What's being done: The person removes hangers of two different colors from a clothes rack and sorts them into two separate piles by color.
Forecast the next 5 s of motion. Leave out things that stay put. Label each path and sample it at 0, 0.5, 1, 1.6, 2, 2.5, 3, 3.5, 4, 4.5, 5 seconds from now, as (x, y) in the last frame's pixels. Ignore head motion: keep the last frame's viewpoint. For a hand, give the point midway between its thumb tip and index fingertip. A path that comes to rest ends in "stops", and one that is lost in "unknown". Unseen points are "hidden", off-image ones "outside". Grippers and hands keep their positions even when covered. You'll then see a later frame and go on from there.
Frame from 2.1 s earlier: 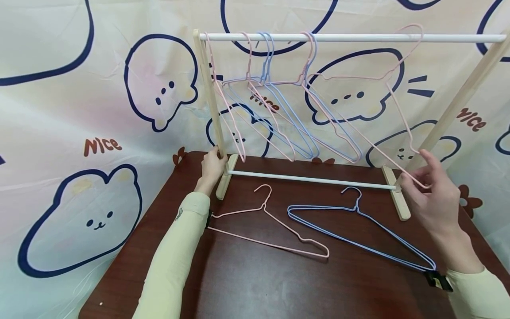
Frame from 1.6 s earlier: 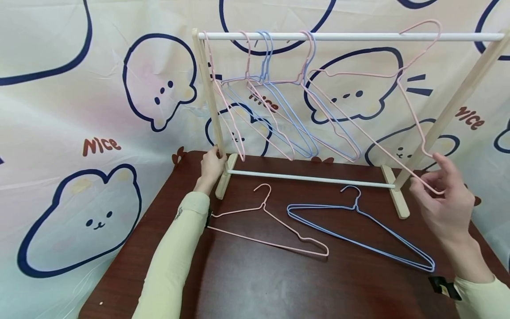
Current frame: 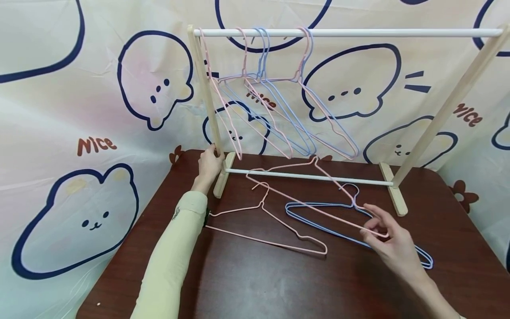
pink wire hanger: (318, 186) (289, 205) (270, 216) (267, 225) stops
right hand: (358, 220) (332, 229) (310, 232) (308, 241) (311, 240) (322, 217) (333, 195) (342, 178) (349, 157) (339, 146) (335, 143)

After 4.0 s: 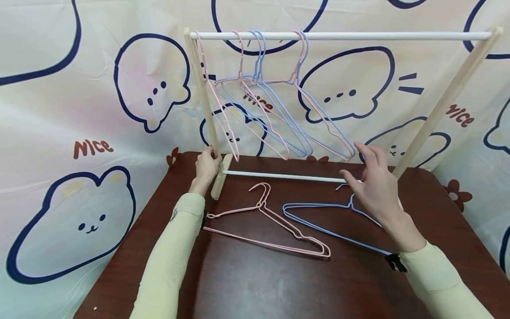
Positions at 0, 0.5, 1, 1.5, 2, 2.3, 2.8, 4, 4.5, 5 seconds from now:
blue wire hanger: (305, 108) (305, 108) (306, 109) (307, 110) (310, 111) (309, 111) (314, 111) (371, 116) (389, 137) (386, 162)
right hand: (345, 158) (335, 146) (331, 144) (335, 147) (340, 149) (340, 149) (344, 147) (408, 167) (425, 188) (425, 210)

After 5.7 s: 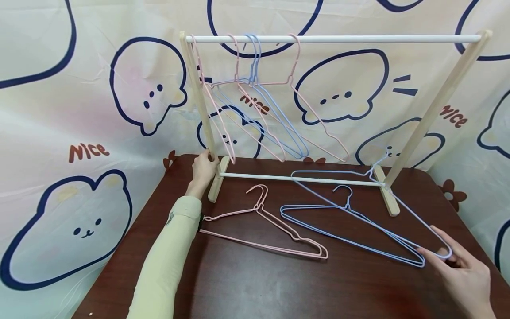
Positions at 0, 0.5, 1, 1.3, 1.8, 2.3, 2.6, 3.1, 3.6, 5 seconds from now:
blue wire hanger: (375, 197) (363, 216) (355, 223) stops
right hand: (423, 239) (420, 244) (409, 246) (403, 248) (404, 244) (395, 234) (379, 217) (365, 185) (353, 168) (327, 146)

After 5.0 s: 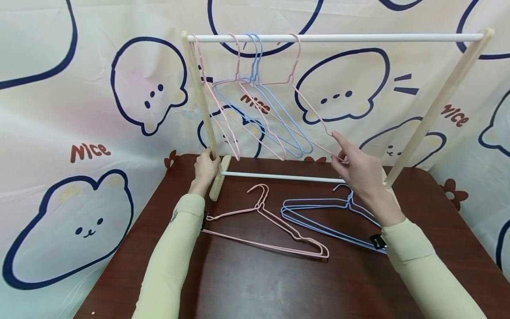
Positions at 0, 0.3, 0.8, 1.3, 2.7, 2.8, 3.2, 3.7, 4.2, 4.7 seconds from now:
pink wire hanger: (296, 110) (299, 112) (311, 110) (321, 119) (291, 186) (288, 193) (275, 202) (267, 217) (266, 225) (265, 227)
right hand: (328, 146) (332, 147) (343, 150) (353, 164) (334, 215) (330, 218) (318, 222) (307, 230) (308, 235) (314, 234)

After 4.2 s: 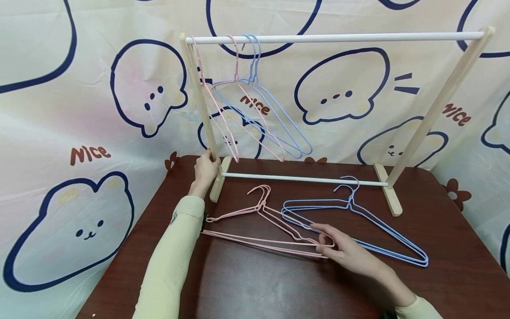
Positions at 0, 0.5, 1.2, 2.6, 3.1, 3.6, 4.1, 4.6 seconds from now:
blue wire hanger: (265, 107) (265, 107) (265, 107) (265, 107) (263, 108) (265, 109) (284, 100) (305, 104)
right hand: (308, 236) (314, 235) (317, 196) (294, 142) (291, 137) (295, 134) (312, 135) (337, 149)

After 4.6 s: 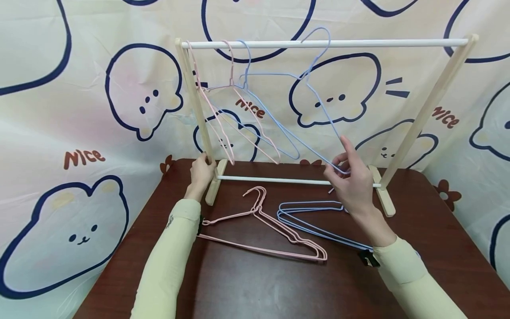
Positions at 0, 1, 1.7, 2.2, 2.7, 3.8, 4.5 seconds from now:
blue wire hanger: (300, 107) (323, 160) (331, 189) (348, 210) (350, 218) (351, 227) (350, 228)
right hand: (330, 151) (358, 193) (375, 216) (394, 230) (397, 236) (397, 256) (375, 220)

